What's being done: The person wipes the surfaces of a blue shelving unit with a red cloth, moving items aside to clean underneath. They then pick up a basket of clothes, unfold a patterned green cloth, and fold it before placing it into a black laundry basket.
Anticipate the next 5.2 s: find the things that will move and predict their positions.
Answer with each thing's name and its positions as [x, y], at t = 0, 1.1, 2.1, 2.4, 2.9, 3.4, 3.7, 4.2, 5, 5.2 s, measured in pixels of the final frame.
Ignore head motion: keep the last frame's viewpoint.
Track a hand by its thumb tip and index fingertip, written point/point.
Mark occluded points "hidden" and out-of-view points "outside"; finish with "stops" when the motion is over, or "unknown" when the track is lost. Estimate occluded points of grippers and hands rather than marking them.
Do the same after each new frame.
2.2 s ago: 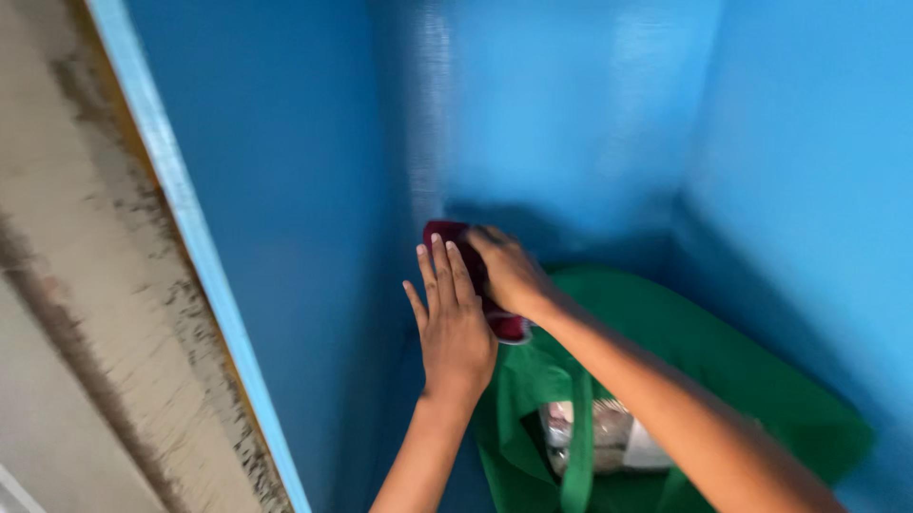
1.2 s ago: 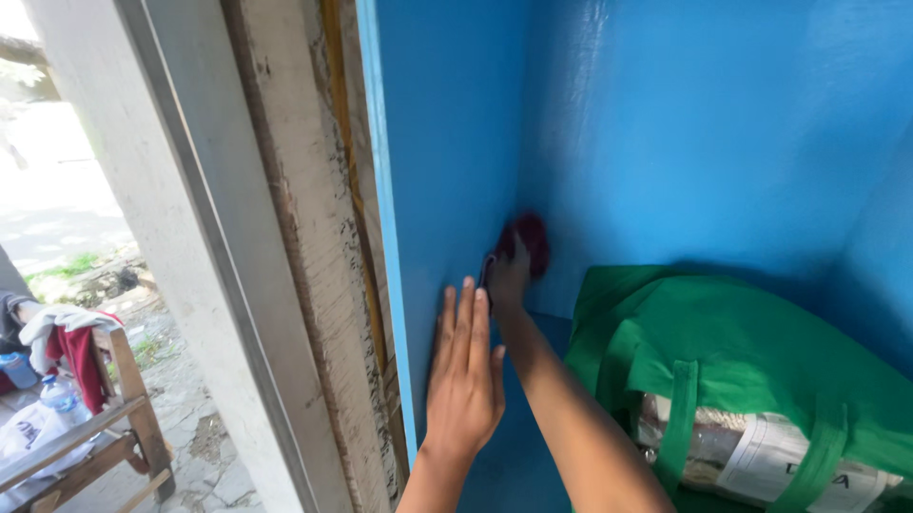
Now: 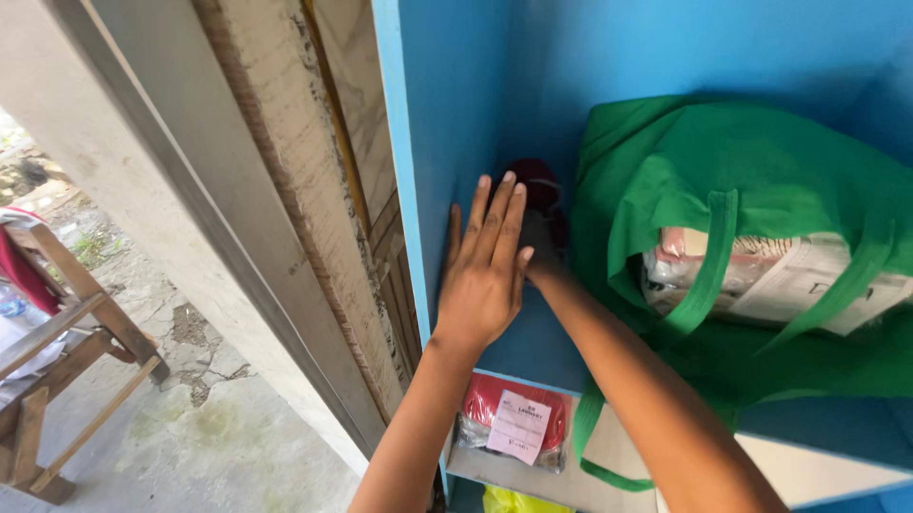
red wiping cloth: [539, 197] [638, 338] [617, 437] [593, 415] [603, 422] [598, 400] [590, 364] [604, 351] [546, 360] [559, 353]
plastic-wrapped red laundry package: [514, 422] [514, 422] [514, 422] [514, 422] [514, 422] [529, 394] [531, 389] [552, 406] [601, 430] [615, 435]
left hand: [524, 244]/[515, 184] [559, 284]/[545, 234] [567, 467]/[563, 432] [534, 463]/[508, 436] [521, 446]/[486, 430] [525, 396]/[472, 393] [532, 405]/[487, 391] [570, 420]/[521, 411] [608, 442]/[555, 428] [616, 448]/[564, 427]
right hand: [478, 227]/[487, 204] [673, 442]/[623, 363] [616, 417]/[613, 389] [599, 411]/[597, 384] [607, 408]/[609, 380] [603, 382]/[608, 356] [594, 349]/[592, 327] [599, 366]/[589, 334] [546, 372]/[545, 362] [561, 362]/[557, 356]

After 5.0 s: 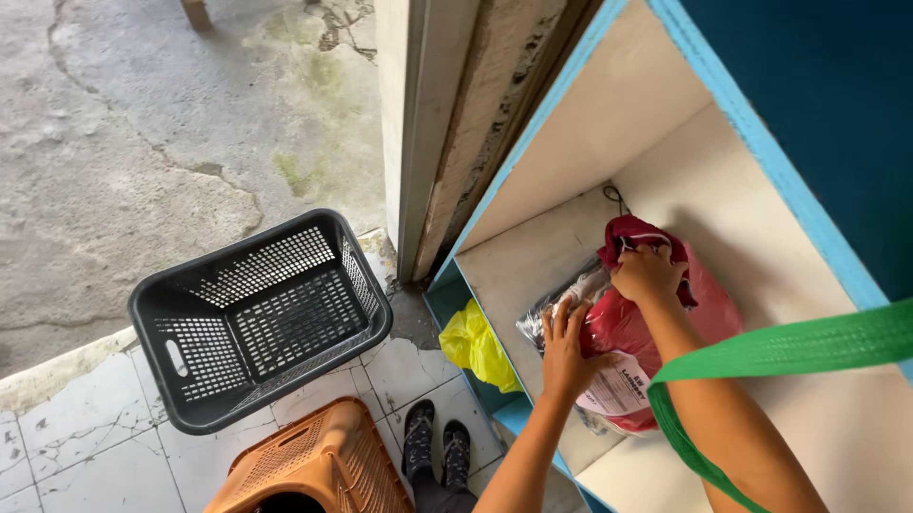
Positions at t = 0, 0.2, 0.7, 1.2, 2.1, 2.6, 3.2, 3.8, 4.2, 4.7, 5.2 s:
red wiping cloth: [642, 249] [659, 257] [620, 195] [560, 195] [527, 256] [503, 295] [561, 360] [530, 200] stops
plastic-wrapped red laundry package: [642, 335] [652, 351] [666, 349] stops
left hand: [619, 358]/[590, 299] [622, 368]/[598, 306] [533, 255]/[534, 222] [566, 257]/[575, 198] [452, 308]/[439, 278] [462, 355]/[443, 327] [473, 480]/[445, 438] outside outside outside outside
right hand: [620, 266]/[626, 260] [642, 273]/[643, 267] [671, 163]/[683, 149] [578, 167]/[598, 152] [493, 288]/[498, 259] [496, 339]/[487, 309] [553, 438]/[549, 401] [503, 266]/[537, 207] outside outside outside

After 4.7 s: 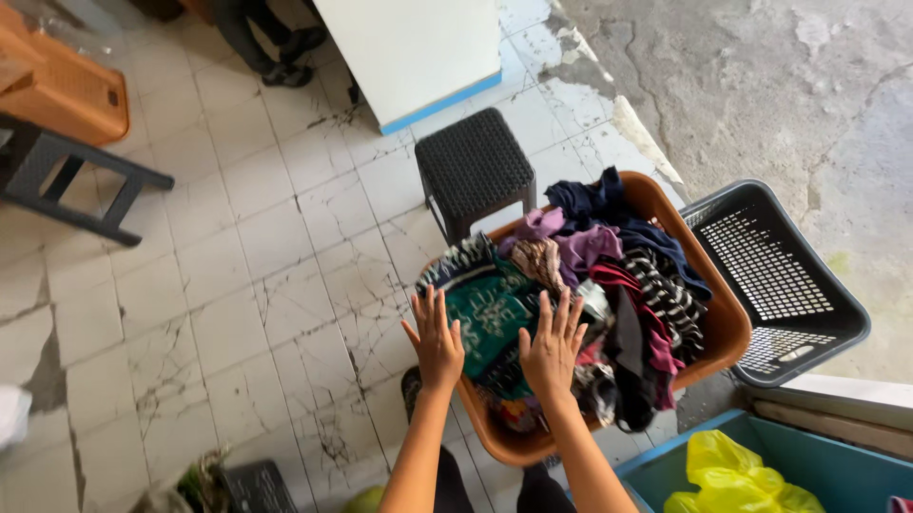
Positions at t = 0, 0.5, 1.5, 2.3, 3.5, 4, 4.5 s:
empty black laundry basket: [770, 282] [770, 282] [770, 282] [770, 282] [770, 282] [770, 282] [721, 244]
left hand: [456, 320]/[439, 292] [442, 303]/[449, 278] [426, 207]/[445, 184] [533, 231]/[561, 209] [651, 254]/[689, 262] [708, 197]/[736, 196] [660, 202]/[658, 190]
right hand: [522, 331]/[546, 294] [452, 278]/[467, 251] [447, 282]/[466, 282] [523, 253]/[560, 252] [648, 276]/[669, 308] [711, 205]/[741, 221] [703, 188]/[738, 201]

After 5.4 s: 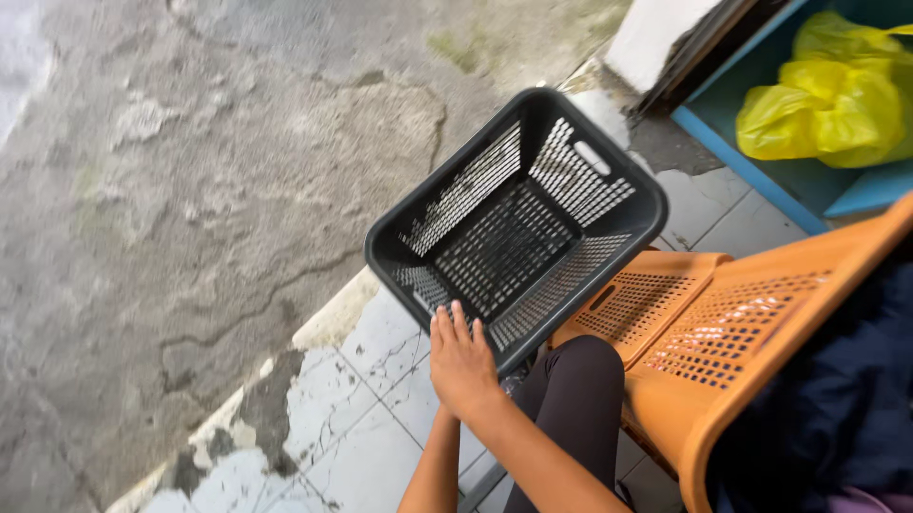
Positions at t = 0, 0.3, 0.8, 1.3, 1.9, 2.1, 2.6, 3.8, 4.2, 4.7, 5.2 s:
empty black laundry basket: [516, 228] [518, 302] hidden hidden hidden hidden hidden hidden hidden hidden hidden
orange basket of clothes: [813, 385] [813, 385] [826, 439] outside outside outside hidden hidden hidden hidden hidden
left hand: [468, 351]/[451, 347] [454, 366]/[408, 366] outside/[746, 457] [798, 495]/[843, 415] outside/[841, 444] outside/[844, 446] outside outside outside outside unknown
right hand: [434, 346]/[434, 309] [564, 459]/[580, 396] outside outside outside outside outside outside unknown

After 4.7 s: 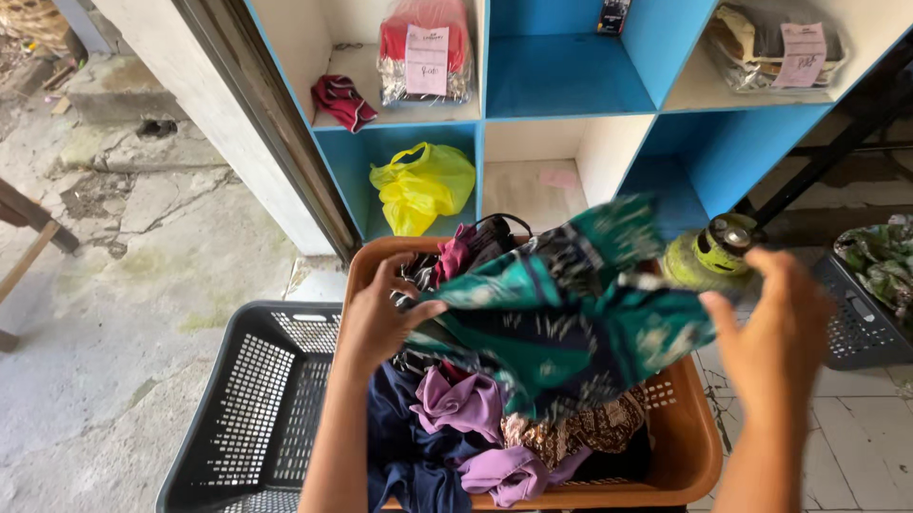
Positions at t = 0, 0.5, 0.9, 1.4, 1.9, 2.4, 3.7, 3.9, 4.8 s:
green patterned cloth: [564, 313] [539, 308] [621, 319] [568, 314] [568, 310] [562, 192] [531, 252] [535, 255] [527, 269]
left hand: [447, 309]/[408, 256] [427, 316]/[459, 265] [525, 392]/[552, 372] [527, 325]/[515, 261] [508, 236]/[526, 214] [504, 102]/[524, 97] [492, 253]/[485, 218] [473, 246]/[455, 214] [453, 210]/[462, 210]
right hand: [709, 301]/[754, 266] [556, 340]/[561, 338] [758, 225]/[755, 232] [592, 317]/[593, 315] [647, 216]/[649, 217] [630, 73]/[639, 69] [560, 227]/[575, 232] [595, 194]/[606, 207] [532, 233]/[532, 221]

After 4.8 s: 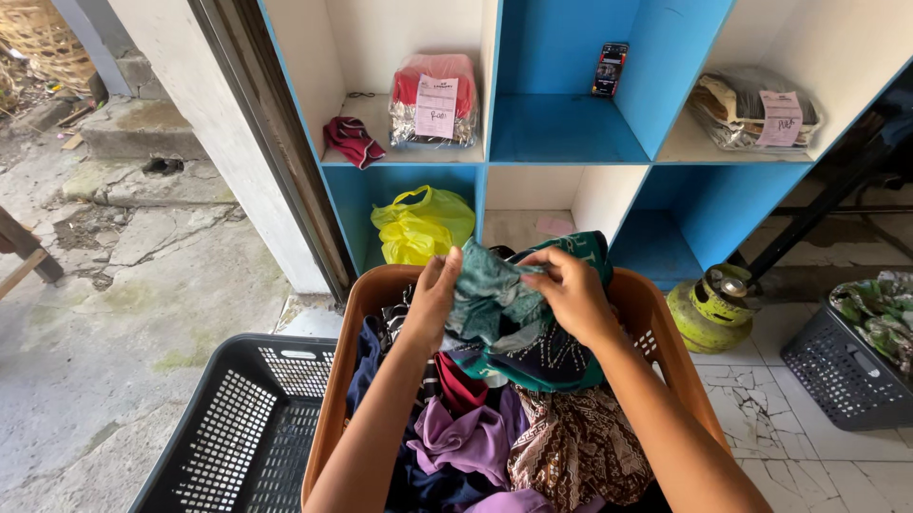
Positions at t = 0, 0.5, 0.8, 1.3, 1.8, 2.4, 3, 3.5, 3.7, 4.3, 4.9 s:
green patterned cloth: [521, 311] [525, 310] [535, 314] [533, 305] [540, 310] [528, 309] [514, 298] [499, 307] [520, 311] [533, 301] [535, 275]
left hand: [452, 257]/[461, 258] [468, 284]/[448, 287] [484, 280]/[480, 285] [447, 259]/[451, 262] [462, 267]/[476, 262] [476, 268]/[462, 257] [469, 271]/[447, 244] [412, 281]/[365, 242] [484, 297]/[466, 239] [505, 314]/[481, 281] [500, 231]/[514, 208]
right hand: [526, 280]/[525, 268] [554, 254]/[548, 263] [495, 283]/[528, 288] [560, 243]/[563, 247] [577, 244]/[583, 237] [544, 242]/[550, 230] [564, 314]/[566, 284] [584, 319]/[596, 280] [563, 311]/[582, 284] [566, 263]/[565, 251] [623, 258]/[623, 211]

